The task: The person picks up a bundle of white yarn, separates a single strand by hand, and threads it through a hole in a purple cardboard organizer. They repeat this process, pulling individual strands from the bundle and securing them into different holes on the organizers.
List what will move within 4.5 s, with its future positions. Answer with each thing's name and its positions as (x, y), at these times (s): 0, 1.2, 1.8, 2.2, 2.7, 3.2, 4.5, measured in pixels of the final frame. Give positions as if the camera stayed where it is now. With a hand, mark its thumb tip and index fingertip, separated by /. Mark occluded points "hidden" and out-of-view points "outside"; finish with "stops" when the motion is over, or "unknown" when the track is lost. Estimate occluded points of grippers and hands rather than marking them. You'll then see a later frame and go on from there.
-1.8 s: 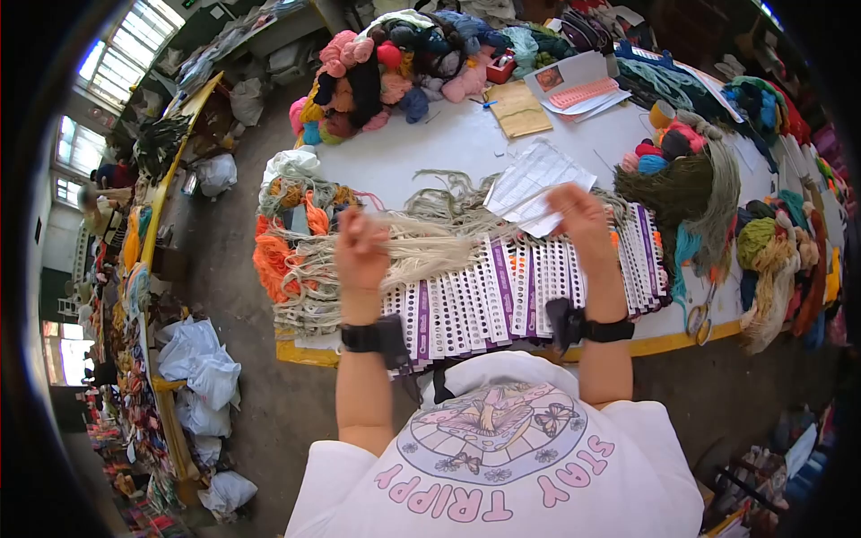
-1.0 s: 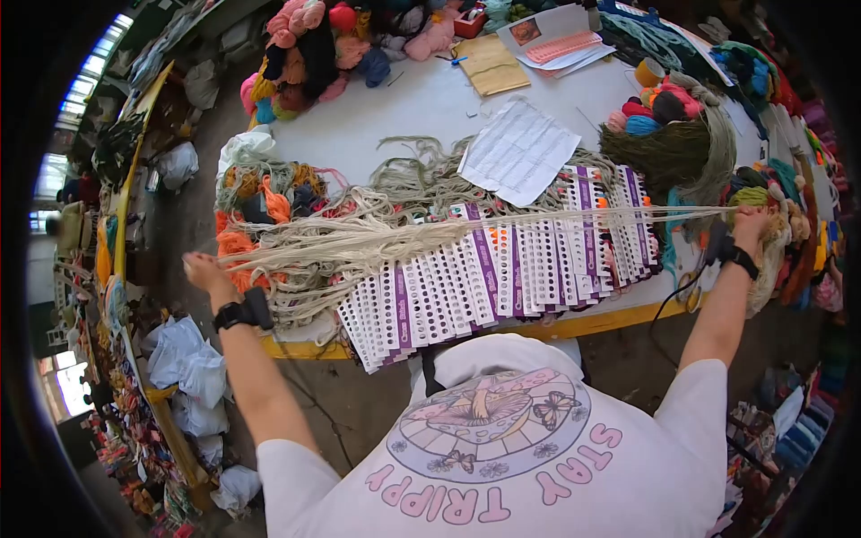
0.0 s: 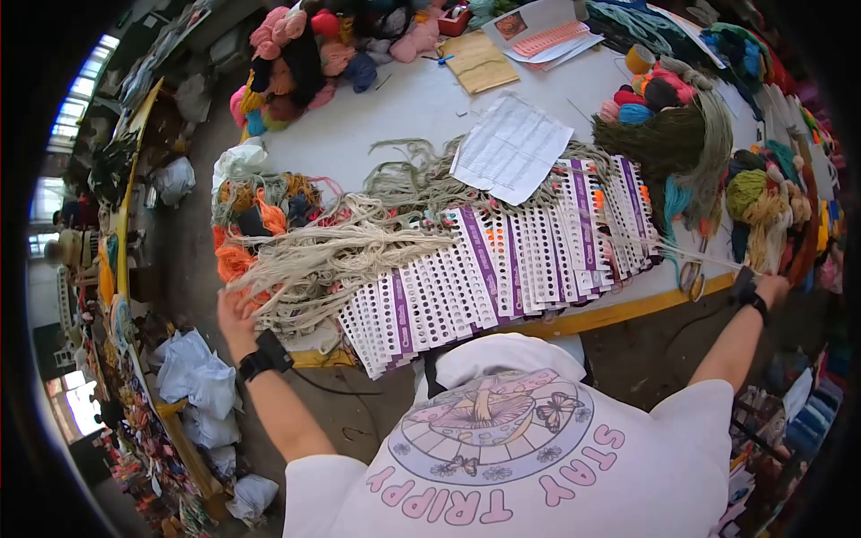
thin bundle of white yarn: (316, 266) (316, 266) (316, 266) (316, 266) (316, 266) (318, 229) (399, 339)
white yarn strand: (693, 256) (542, 226) (543, 226) (540, 225) (543, 226) (414, 227) hidden
left hand: (223, 282)/(232, 294) (494, 222)/(490, 228) (501, 219)/(505, 224) (479, 215)/(482, 218) (487, 225)/(485, 231) (315, 198)/(340, 198) (397, 195)/(433, 195)
right hand: (768, 250)/(765, 247) (511, 219)/(515, 221) (511, 223)/(513, 222) (507, 226)/(510, 226) (504, 224)/(514, 222) (477, 225)/(483, 211) (473, 198)/(454, 205)

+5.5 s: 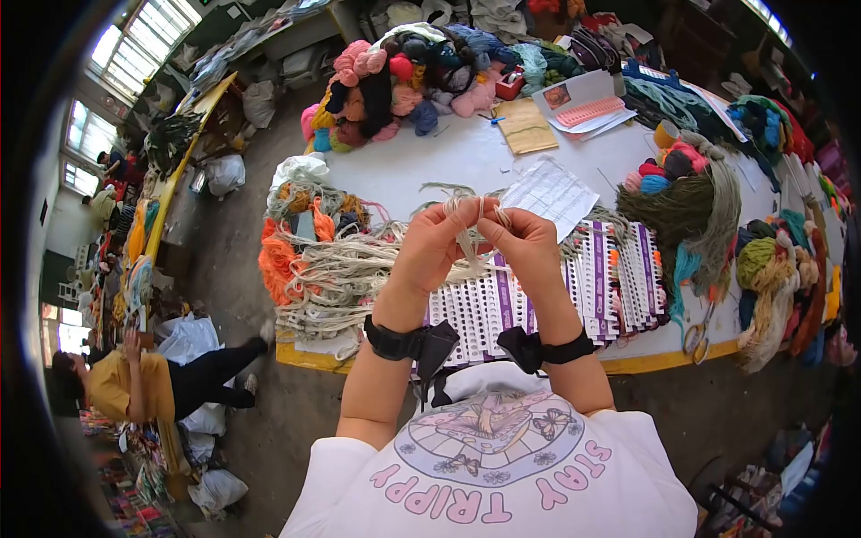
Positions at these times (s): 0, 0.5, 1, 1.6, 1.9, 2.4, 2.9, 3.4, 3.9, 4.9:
thin bundle of white yarn: (467, 226) (467, 225) (375, 259) (434, 248) (434, 248) (434, 248) (434, 248) (434, 248) (399, 252) (463, 255)
white yarn strand: hidden hidden (621, 255) (604, 264) (583, 276) (579, 272) (579, 274) (579, 276) (469, 262) hidden
left hand: (462, 199)/(486, 207) (463, 202)/(478, 206) (283, 251)/(281, 255) (496, 256)/(501, 255) (543, 264)/(545, 264) (532, 265)/(529, 271) (531, 268)/(529, 271) (538, 270)/(536, 278) (366, 223)/(369, 229) (447, 188)/(489, 202)
right hand: (485, 219)/(482, 216) (481, 224)/(480, 216) (736, 249)/(736, 256) (591, 249)/(579, 252) (554, 256)/(546, 263) (546, 264)/(549, 264) (543, 269)/(546, 269) (546, 261)/(550, 271) (531, 277)/(550, 264) (507, 220)/(502, 217)

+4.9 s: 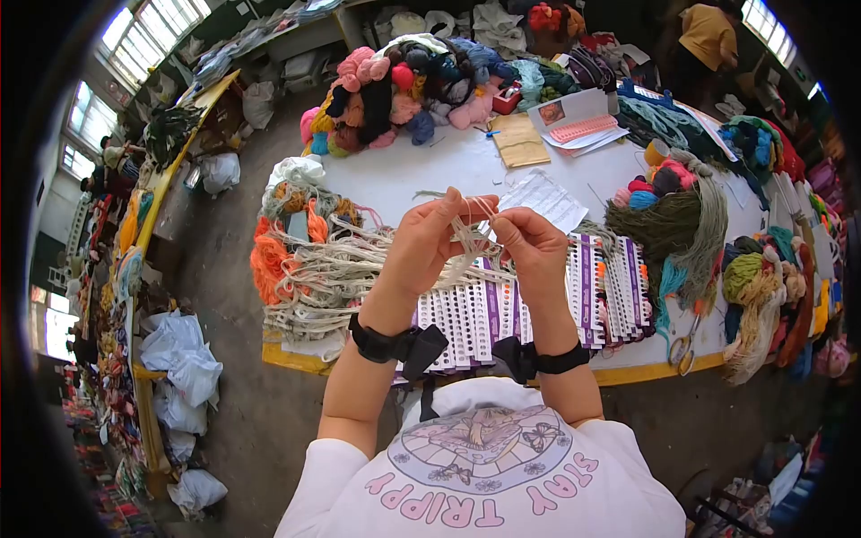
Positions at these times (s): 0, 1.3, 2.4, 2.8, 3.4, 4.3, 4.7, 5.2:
thin bundle of white yarn: (467, 231) (481, 236) (356, 267) (330, 282) (450, 289) stops
white yarn strand: hidden hidden (618, 275) (641, 286) (593, 314) (708, 260) (586, 284) (574, 286)
left hand: (446, 187)/(484, 203) (465, 196)/(497, 213) (282, 252)/(281, 255) (242, 220)/(251, 230) (516, 311)/(508, 312) (454, 257)/(461, 261) (542, 273)/(543, 273) (528, 274)/(521, 278)
right hand: (500, 220)/(496, 219) (487, 227)/(481, 226) (717, 263)/(716, 275) (771, 290)/(772, 298) (695, 288)/(693, 293) (689, 239)/(682, 237) (549, 268)/(541, 272) (541, 272)/(542, 273)

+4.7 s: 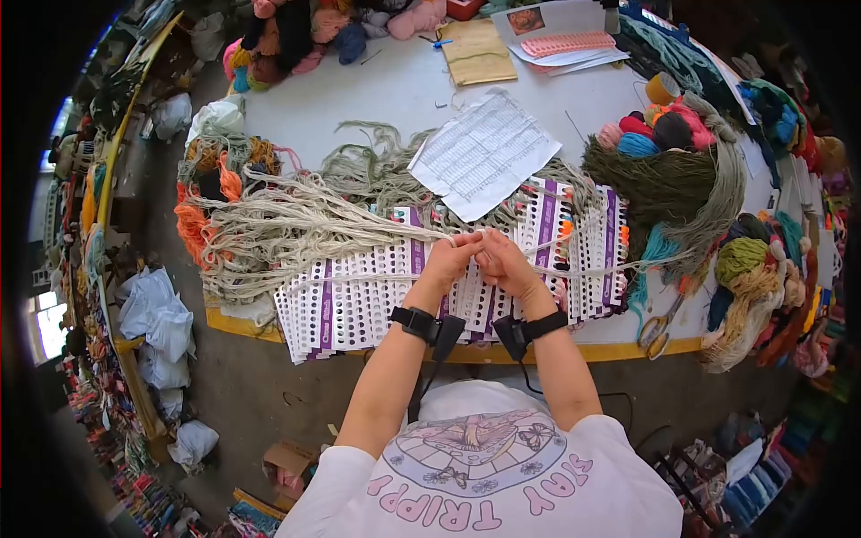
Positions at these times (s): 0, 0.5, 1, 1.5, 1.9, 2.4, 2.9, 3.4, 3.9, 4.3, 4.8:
thin bundle of white yarn: (357, 278) (357, 278) (357, 278) (357, 278) (357, 278) (275, 232) (150, 529) hidden hidden outside hidden
white yarn strand: (538, 262) (525, 256) (526, 254) (526, 257) (527, 252) (385, 226) hidden hidden hidden hidden hidden
left hand: (479, 241)/(482, 239) (466, 234)/(457, 237) (469, 235)/(473, 235) (456, 229)/(458, 232) (460, 230)/(465, 233) (273, 204)/(274, 208) (255, 173)/(356, 146) (319, 179)/(397, 183) (363, 183)/(422, 173) (341, 178)/(424, 189) (342, 188)/(444, 183)
right hand: (486, 237)/(477, 240) (481, 235)/(484, 234) (479, 239)/(483, 239) (480, 240)/(482, 237) (481, 229)/(486, 239) (462, 254)/(484, 226) (336, 227)/(337, 201) (432, 218)/(424, 209) (442, 236)/(434, 221) (449, 235)/(442, 221) (420, 246)/(415, 227)

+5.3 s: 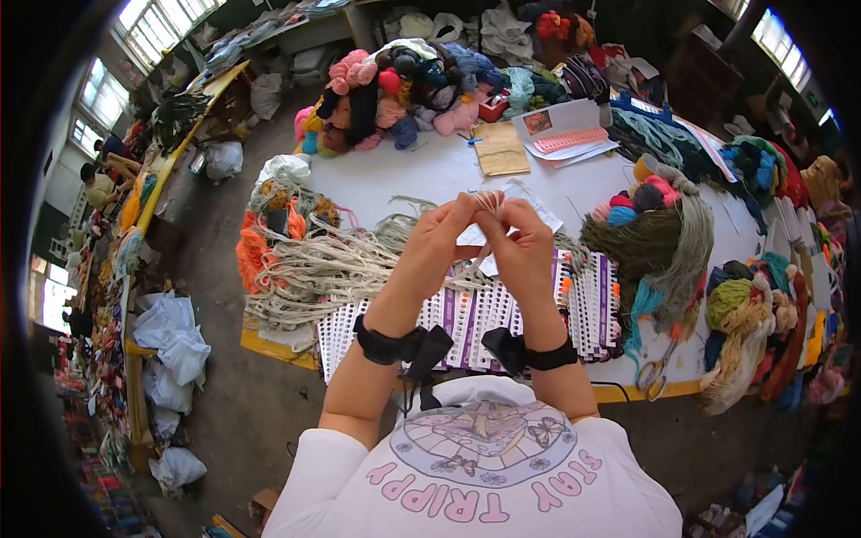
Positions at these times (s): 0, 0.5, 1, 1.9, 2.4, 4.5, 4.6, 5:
thin bundle of white yarn: (487, 222) (650, 284) (535, 283) (531, 284) (532, 280) hidden hidden hidden
thick cream yarn skein: hidden hidden hidden hidden hidden hidden (809, 314) (718, 221)
left hand: (456, 194)/(485, 204) (432, 270)/(437, 269) (506, 285)/(507, 287) (497, 281)/(501, 286) (475, 271)/(483, 271) unknown
right hand: (491, 218)/(493, 214) (687, 267)/(679, 264) (511, 284)/(507, 283) stops

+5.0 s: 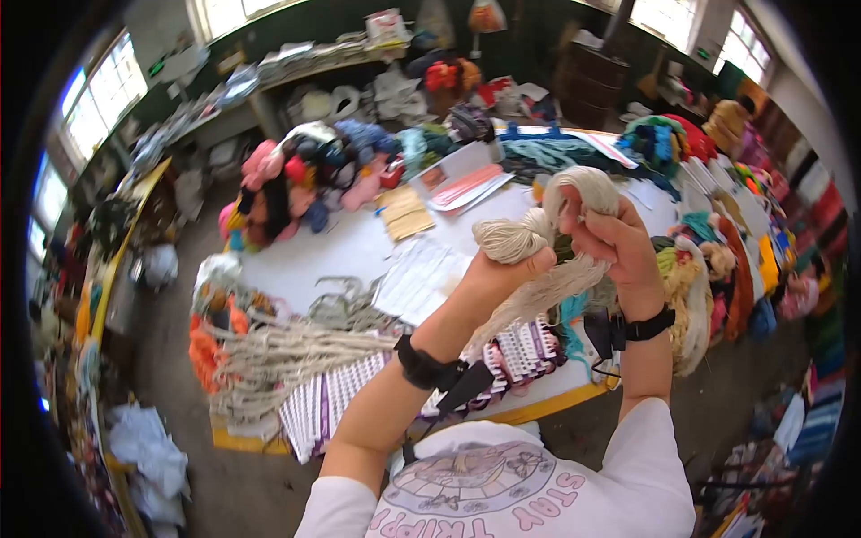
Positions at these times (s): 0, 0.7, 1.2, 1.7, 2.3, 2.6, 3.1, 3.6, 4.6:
thick cream yarn skein: (558, 215) (412, 295) (286, 331) (200, 268) (189, 241) (294, 298) (373, 313) (376, 311) (381, 314)
left hand: (544, 250)/(546, 227) (334, 327)/(309, 278) (216, 268)/(243, 250) (154, 164)/(175, 156) (140, 193)/(151, 182) (260, 259)/(306, 257) (368, 282)/(406, 288) (380, 290)/(394, 289) (387, 291)/(403, 293)
right hand: (593, 219)/(566, 189) (505, 260)/(498, 249) (428, 309)/(422, 288) (453, 375)/(448, 353) (451, 374)/(445, 351) (427, 331)/(427, 331) (404, 299)/(399, 298) (415, 295)/(408, 297) (410, 307)/(405, 306)

